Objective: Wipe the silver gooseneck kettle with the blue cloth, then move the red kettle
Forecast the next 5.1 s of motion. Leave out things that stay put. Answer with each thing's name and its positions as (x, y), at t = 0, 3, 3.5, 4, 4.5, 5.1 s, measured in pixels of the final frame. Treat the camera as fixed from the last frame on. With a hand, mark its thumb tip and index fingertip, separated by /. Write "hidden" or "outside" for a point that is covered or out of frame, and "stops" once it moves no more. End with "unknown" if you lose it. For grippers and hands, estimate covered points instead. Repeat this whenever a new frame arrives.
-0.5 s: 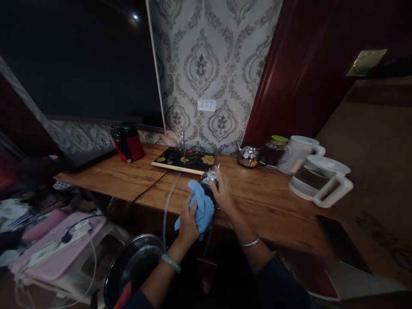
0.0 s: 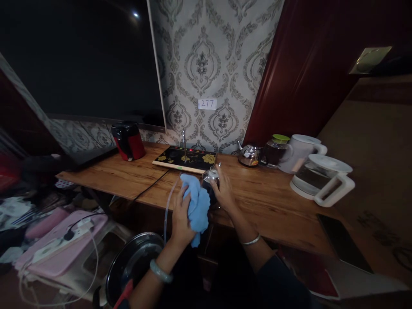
blue cloth: (198, 207) (174, 207) (130, 166) (134, 174) stops
silver gooseneck kettle: (211, 185) (207, 191) (208, 190) (210, 188) (213, 188) (219, 188)
left hand: (200, 212)/(196, 193) (166, 182)/(169, 182) (139, 164)/(130, 155) (198, 192)/(198, 187) (208, 197)/(212, 201) (213, 203)/(217, 201)
right hand: (212, 180)/(216, 165) (212, 182)/(215, 168) (212, 182)/(214, 168) (222, 190)/(228, 176) (218, 201)/(214, 197) (221, 196)/(220, 200)

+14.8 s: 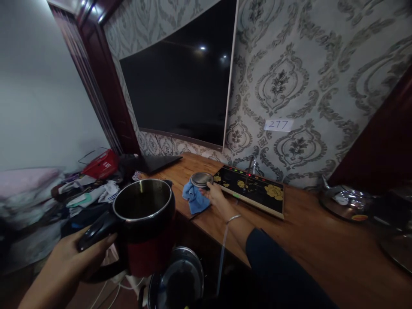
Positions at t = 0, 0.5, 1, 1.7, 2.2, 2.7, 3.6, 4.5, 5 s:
red and black kettle: (145, 229) hidden hidden (286, 235) (279, 222) (270, 214) (262, 208) stops
right hand: (206, 184)/(205, 181) (200, 184)/(203, 183) (246, 221)/(240, 220) (305, 253)/(293, 234) (294, 248)/(289, 226) (280, 251)/(287, 223) (258, 242)/(281, 225) (266, 237)/(278, 224) (277, 228)/(280, 210)

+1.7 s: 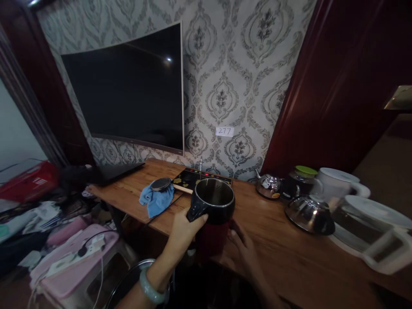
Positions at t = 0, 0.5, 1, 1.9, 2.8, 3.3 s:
red and black kettle: (213, 216) (212, 209) (211, 205) stops
left hand: (209, 215)/(200, 220) (212, 209)/(205, 216) (215, 208)/(212, 213) (193, 212)/(191, 202) (195, 222)/(191, 209) (195, 227)/(192, 213)
right hand: (232, 229)/(229, 218) (227, 228)/(228, 213) (218, 233)/(226, 210) (205, 231)/(222, 213) (213, 226)/(222, 214) (219, 216)/(223, 201)

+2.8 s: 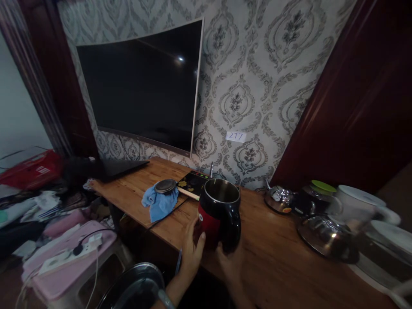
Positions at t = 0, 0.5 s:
right hand: (220, 238)/(231, 225) (229, 228)/(233, 211)

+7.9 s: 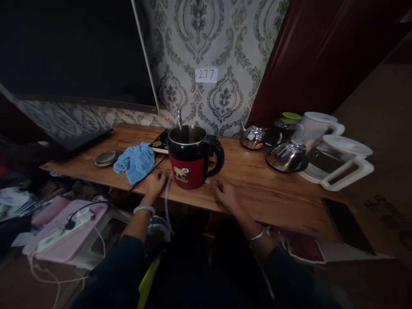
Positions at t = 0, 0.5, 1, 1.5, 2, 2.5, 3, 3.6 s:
right hand: (215, 187)/(213, 180) (208, 184)/(209, 183) (206, 182)/(208, 174) (206, 170)/(204, 167) (206, 168)/(204, 168) (208, 172)/(207, 164) (216, 183)/(214, 180) (216, 185)/(211, 182)

